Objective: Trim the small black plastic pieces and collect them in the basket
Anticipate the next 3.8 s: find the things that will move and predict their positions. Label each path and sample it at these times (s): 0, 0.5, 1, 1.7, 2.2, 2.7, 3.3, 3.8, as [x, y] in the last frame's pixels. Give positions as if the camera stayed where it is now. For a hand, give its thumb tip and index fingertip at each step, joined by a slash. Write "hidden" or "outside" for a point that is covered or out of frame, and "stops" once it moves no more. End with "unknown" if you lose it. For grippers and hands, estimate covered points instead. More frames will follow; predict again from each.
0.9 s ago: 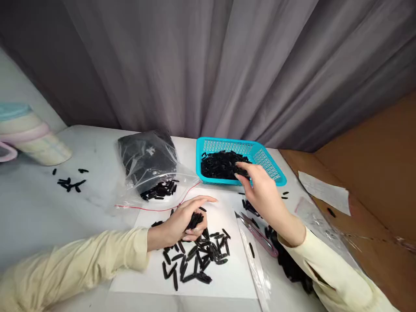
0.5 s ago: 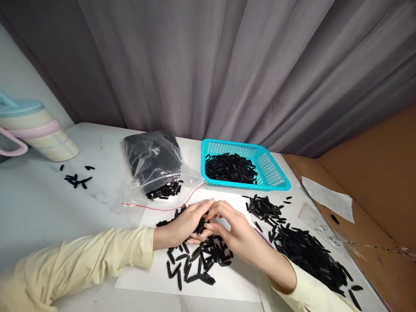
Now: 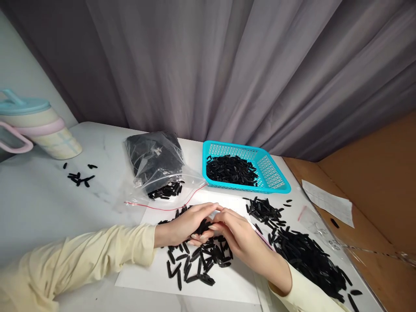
handful of black plastic pieces: [203, 227] [205, 233] [205, 233] [204, 232] [203, 233] [203, 234] stops
left hand: [219, 204]/[222, 220] [221, 217]/[225, 207] [220, 217]/[225, 206] [219, 214]/[224, 208] [220, 215]/[224, 206] [220, 217]/[223, 204] stops
right hand: [217, 223]/[217, 233] [222, 225]/[222, 234] [224, 227]/[218, 234] [224, 225]/[220, 236] [226, 227]/[219, 234] [223, 227]/[216, 230] [225, 229]/[220, 233] [227, 229]/[221, 234]

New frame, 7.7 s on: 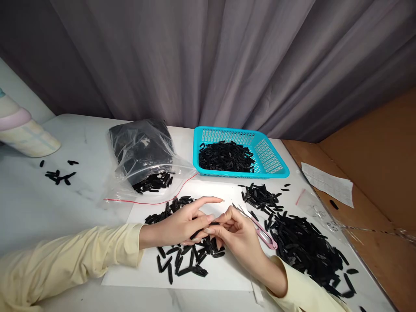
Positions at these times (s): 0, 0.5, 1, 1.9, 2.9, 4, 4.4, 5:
handful of black plastic pieces: [196, 233] [194, 227] [195, 228] [194, 227] [192, 219] hidden hidden hidden
small black plastic piece: [214, 224] [211, 218] [210, 218] [211, 216] hidden hidden hidden hidden
left hand: [216, 216]/[222, 204] [210, 208]/[216, 195] [210, 208]/[216, 196] [211, 208]/[216, 197] [204, 198]/[213, 196] [204, 211]/[214, 213] [210, 208]/[215, 209] [213, 209]/[217, 201]
right hand: [207, 226]/[221, 229] [214, 213]/[212, 230] [214, 215]/[210, 229] [215, 214]/[212, 223] [211, 202]/[205, 205] [200, 235]/[186, 238] [213, 224]/[212, 228] [208, 221]/[208, 220]

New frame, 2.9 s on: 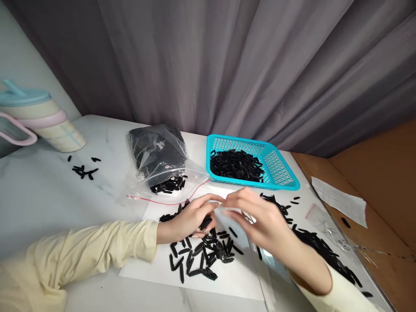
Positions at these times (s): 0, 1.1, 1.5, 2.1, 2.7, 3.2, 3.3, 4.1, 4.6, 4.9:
handful of black plastic pieces: [205, 223] hidden hidden hidden [208, 225] [208, 232] hidden hidden hidden hidden
small black plastic piece: hidden hidden [221, 226] [220, 224] [230, 223] [224, 225] [222, 222] [221, 226] stops
left hand: [218, 204]/[226, 202] [216, 216]/[226, 218] [224, 213]/[227, 215] [227, 214]/[229, 207] [225, 207]/[228, 208] [228, 216]/[232, 211] [227, 212]/[230, 206] [227, 214]/[231, 207] stops
right hand: [227, 207]/[221, 210] [214, 239]/[201, 239] [226, 228]/[225, 233] [222, 225]/[221, 225] [224, 225]/[230, 226] [222, 227]/[221, 228] [224, 225]/[221, 224] [225, 225]/[216, 237] [223, 229]/[216, 242] [223, 224]/[217, 240]

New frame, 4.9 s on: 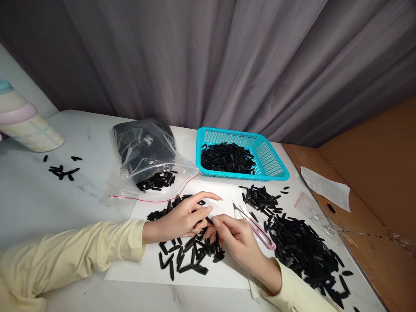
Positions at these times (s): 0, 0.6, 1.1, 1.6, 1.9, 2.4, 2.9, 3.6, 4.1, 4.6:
small black plastic piece: [209, 221] [209, 217] [210, 216] [211, 216] [212, 216] [222, 201] hidden hidden hidden hidden
left hand: [216, 208]/[222, 202] [214, 206]/[221, 201] [215, 207]/[216, 190] [213, 202]/[216, 191] [215, 206]/[216, 190] [210, 198]/[217, 194] [207, 198]/[214, 198] [213, 201]/[218, 201] [214, 203]/[220, 200] [212, 205]/[217, 195]
right hand: [213, 219]/[207, 235] [212, 220]/[207, 229] [213, 219]/[208, 220] [214, 219]/[212, 215] [212, 220]/[213, 214] [227, 205]/[228, 199] [188, 217]/[188, 220] [218, 212]/[216, 215] [221, 212]/[220, 213] [221, 213]/[219, 212]

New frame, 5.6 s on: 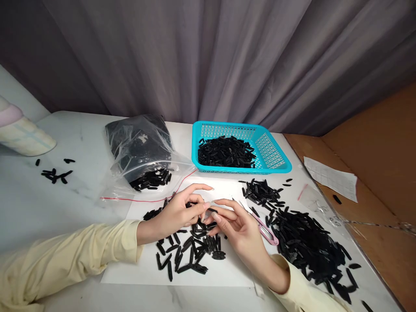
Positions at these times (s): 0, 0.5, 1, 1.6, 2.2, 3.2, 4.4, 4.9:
left hand: [211, 203]/[212, 191] [211, 205]/[213, 189] [210, 203]/[212, 189] [209, 200]/[211, 189] [202, 194]/[210, 192] [205, 199]/[210, 190] [212, 205]/[212, 192] [210, 203]/[210, 189]
right hand: [216, 213]/[215, 204] [215, 214]/[215, 200] [216, 215]/[215, 199] [218, 213]/[217, 198] [201, 208]/[195, 211] [219, 210]/[208, 208] [218, 215]/[215, 210] [222, 214]/[213, 210]

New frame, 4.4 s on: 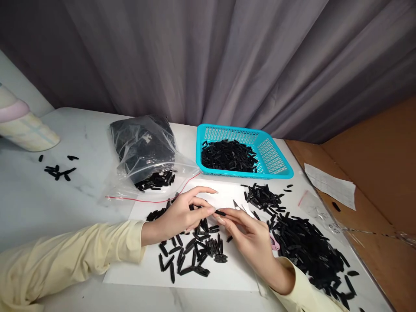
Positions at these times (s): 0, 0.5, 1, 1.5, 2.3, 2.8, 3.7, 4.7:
handful of black plastic pieces: [194, 207] [193, 205] [192, 205] [192, 205] [192, 204] [194, 205] [195, 205] [189, 218]
left hand: [217, 208]/[216, 195] [215, 206]/[214, 192] [215, 206]/[215, 193] [216, 206]/[214, 191] [215, 206]/[214, 191] [215, 207]/[213, 190] [215, 211]/[214, 190] [203, 186]/[223, 197]
right hand: [222, 218]/[219, 213] [226, 218]/[218, 213] [226, 215]/[218, 216] [225, 214]/[218, 218] [224, 215]/[217, 211] [225, 216]/[217, 210] [223, 218]/[217, 211] [219, 186]/[212, 189]

